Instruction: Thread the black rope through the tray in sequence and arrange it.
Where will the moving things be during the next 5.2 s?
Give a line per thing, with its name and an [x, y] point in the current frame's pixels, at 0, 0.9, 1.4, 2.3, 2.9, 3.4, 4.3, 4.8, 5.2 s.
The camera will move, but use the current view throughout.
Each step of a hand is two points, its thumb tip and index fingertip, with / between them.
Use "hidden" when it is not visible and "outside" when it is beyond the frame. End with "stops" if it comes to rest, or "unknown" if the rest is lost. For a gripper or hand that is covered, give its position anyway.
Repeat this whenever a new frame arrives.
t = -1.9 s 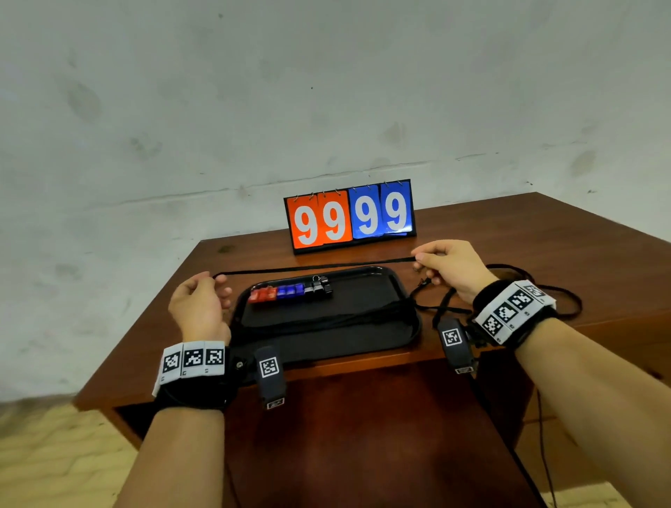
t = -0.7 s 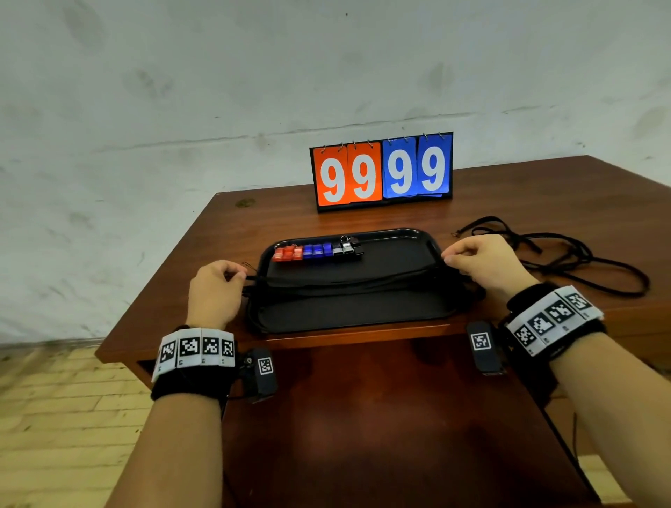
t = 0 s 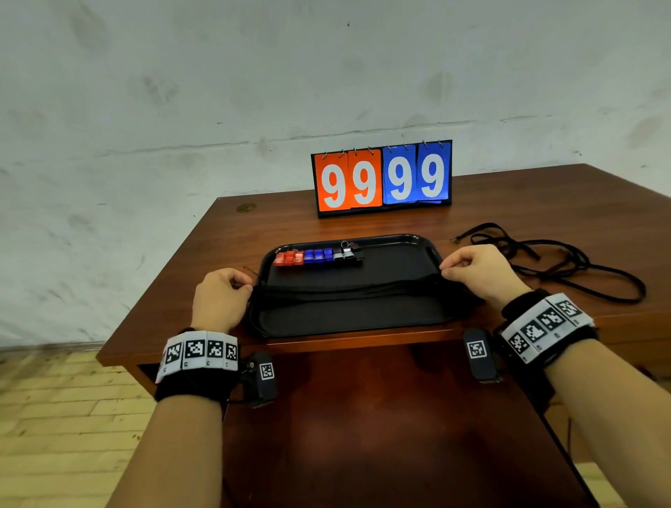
black rope: hidden hidden hidden [528, 260] [534, 246] [519, 242] [475, 214] [370, 218] [335, 248]
left hand: [246, 285]/[252, 285] [325, 255]/[331, 254] [442, 247]/[444, 245] [468, 260]/[477, 261] [514, 230]/[512, 216] [501, 229]/[491, 217] [400, 203]/[396, 208] [275, 220]/[272, 226] [222, 248]/[222, 259]
right hand: [443, 273]/[443, 271] [477, 255]/[474, 251] [559, 251]/[550, 245] [514, 290]/[512, 288] [523, 217]/[513, 217] [504, 221]/[501, 205] [479, 209]/[472, 209] [478, 204]/[471, 205] [448, 232]/[437, 235]

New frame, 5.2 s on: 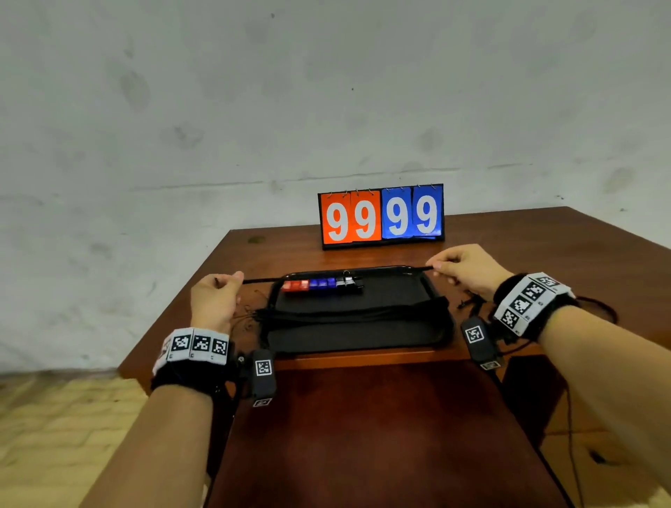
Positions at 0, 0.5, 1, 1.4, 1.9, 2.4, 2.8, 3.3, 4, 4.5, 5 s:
black rope: [338, 274] [350, 307] [354, 311] [352, 312] hidden hidden hidden hidden hidden hidden hidden
black rope: hidden hidden hidden hidden hidden hidden hidden [485, 300] [509, 277] [505, 256] [492, 233]
left hand: [239, 272]/[239, 282] [253, 300]/[255, 303] [260, 310]/[260, 309] [258, 316]/[258, 314] [297, 324]/[305, 307] [316, 298]/[324, 289] [421, 264]/[430, 266] [458, 280]/[462, 282] [473, 246]/[476, 250] [464, 228]/[466, 230] [418, 200]/[424, 198]
right hand: [437, 263]/[428, 265] [444, 296]/[445, 296] [448, 299]/[448, 298] [443, 300]/[446, 298] [404, 314]/[395, 294] [412, 296]/[407, 285] [470, 270]/[466, 264] [477, 303]/[467, 294] [479, 261]/[478, 260] [487, 252]/[482, 247] [522, 253]/[517, 252]

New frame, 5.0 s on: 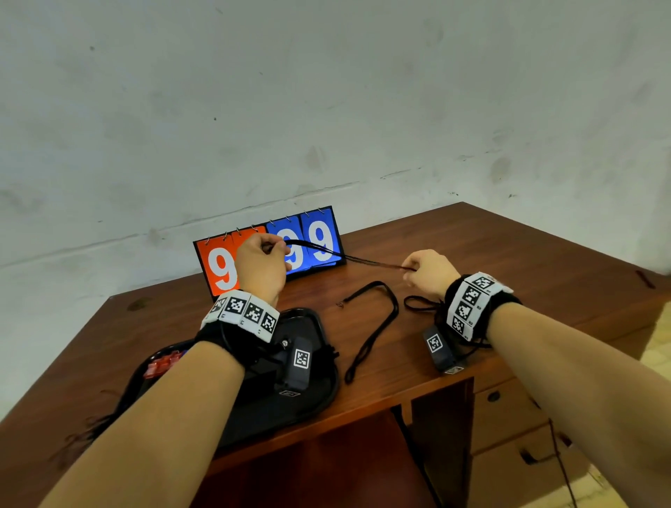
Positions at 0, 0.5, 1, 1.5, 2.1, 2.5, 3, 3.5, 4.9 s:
black rope: [367, 262] [332, 294] [270, 273] [161, 328] [210, 381] [218, 391] [216, 393] hidden hidden
black rope: [417, 304] [417, 304] [417, 304] [417, 304] [417, 304] [417, 304] [417, 304] hidden [442, 312]
left hand: [276, 243]/[282, 240] [306, 257]/[314, 254] [181, 280]/[185, 273] [59, 353]/[57, 350] [82, 407]/[83, 409] [92, 418]/[98, 420] [90, 427]/[98, 432] [182, 366]/[186, 370] [399, 319]/[409, 316]
right hand: [406, 275]/[401, 274] [309, 260]/[299, 252] [275, 267]/[272, 276] [255, 299]/[259, 310] [318, 346]/[319, 349] [325, 346]/[323, 352] [321, 352]/[321, 352] [347, 324]/[340, 331] [445, 295]/[433, 289]

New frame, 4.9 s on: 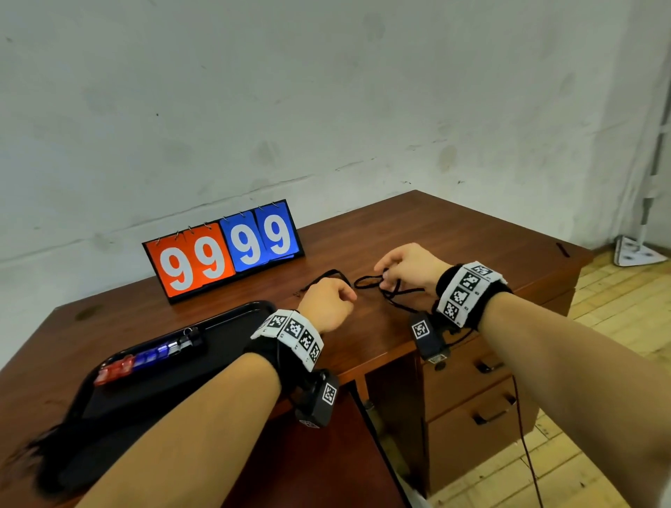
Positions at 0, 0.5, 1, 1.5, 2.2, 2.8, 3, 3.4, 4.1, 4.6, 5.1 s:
black rope: [390, 293] [383, 280] [379, 274] [379, 274] [326, 303] [189, 303] [108, 340] [75, 383] [140, 405] [143, 409] hidden
left hand: [349, 302]/[358, 299] [368, 300]/[366, 276] [390, 309]/[375, 298] [358, 292]/[361, 292] [287, 256]/[291, 254] [83, 312]/[87, 310] [19, 347]/[23, 346] outside [31, 427]/[28, 429] [36, 435]/[37, 438] [112, 368]/[119, 371]
right hand: [390, 276]/[379, 272] [370, 239]/[354, 238] [372, 239]/[356, 231] [386, 253]/[374, 247] [300, 264]/[293, 264] [226, 287]/[224, 290] [224, 300]/[221, 303] [238, 324]/[240, 326] [284, 337]/[280, 342] [280, 343]/[280, 344] [305, 308]/[301, 314]

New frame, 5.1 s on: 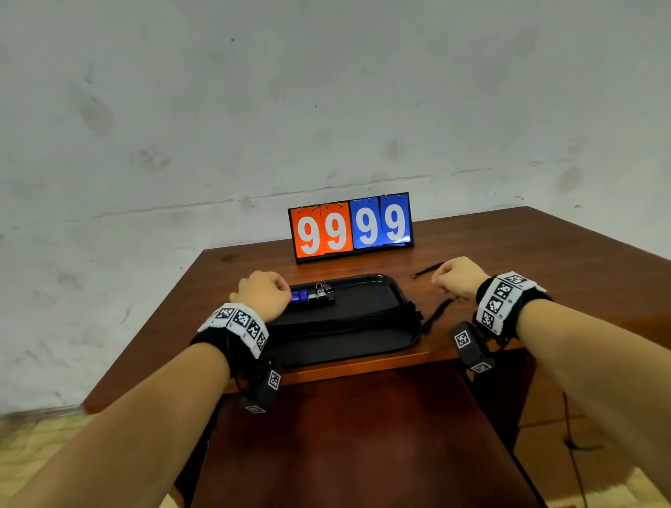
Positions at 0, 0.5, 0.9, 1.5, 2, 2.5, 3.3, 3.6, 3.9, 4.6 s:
black rope: [448, 302] [448, 302] [448, 302] [461, 293] [491, 254] [474, 249] [300, 293] [305, 318] [314, 331] hidden
left hand: [286, 293]/[290, 296] [396, 268]/[396, 274] [405, 264]/[409, 268] [407, 267]/[412, 262] [422, 243]/[418, 241] [358, 234]/[361, 229] [219, 291]/[224, 289] [216, 315]/[222, 315] [225, 328]/[231, 327] [241, 314]/[247, 310]
right hand: [437, 284]/[434, 288] [459, 267]/[449, 266] [440, 273]/[427, 259] [437, 278]/[434, 278] [420, 251]/[421, 250] [408, 240]/[407, 242] [394, 273]/[394, 277] [406, 291]/[407, 297] [410, 306]/[412, 309] [396, 298]/[398, 295]

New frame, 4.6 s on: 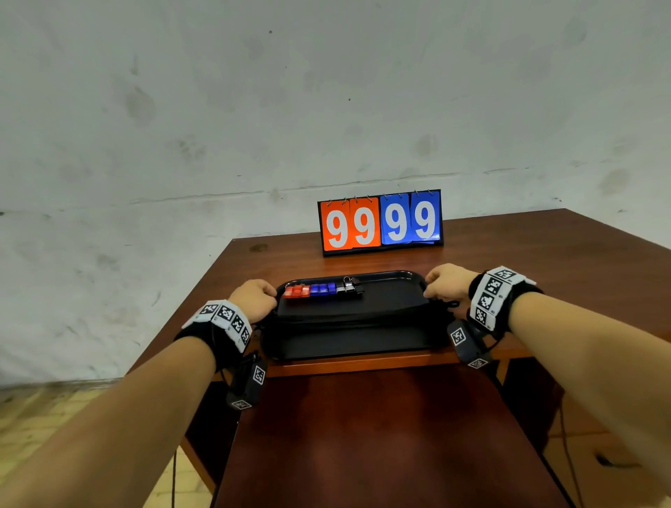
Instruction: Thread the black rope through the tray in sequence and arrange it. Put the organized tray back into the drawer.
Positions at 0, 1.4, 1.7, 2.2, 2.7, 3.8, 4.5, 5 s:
black plastic tray: [352, 315] [354, 317] [352, 318] [348, 326] [348, 347] [363, 435] [369, 436] [366, 431]
left hand: [272, 302]/[277, 299] [277, 317]/[271, 320] [269, 321]/[266, 324] [257, 332]/[250, 327] [242, 368]/[244, 351] [230, 467]/[231, 451] [258, 457]/[246, 422] [264, 456]/[255, 423]
right hand: [426, 296]/[428, 292] [423, 306]/[434, 305] [426, 312]/[436, 310] [431, 326]/[440, 321] [448, 358]/[450, 347] [492, 464]/[497, 442] [488, 469]/[488, 424] [483, 459]/[479, 416]

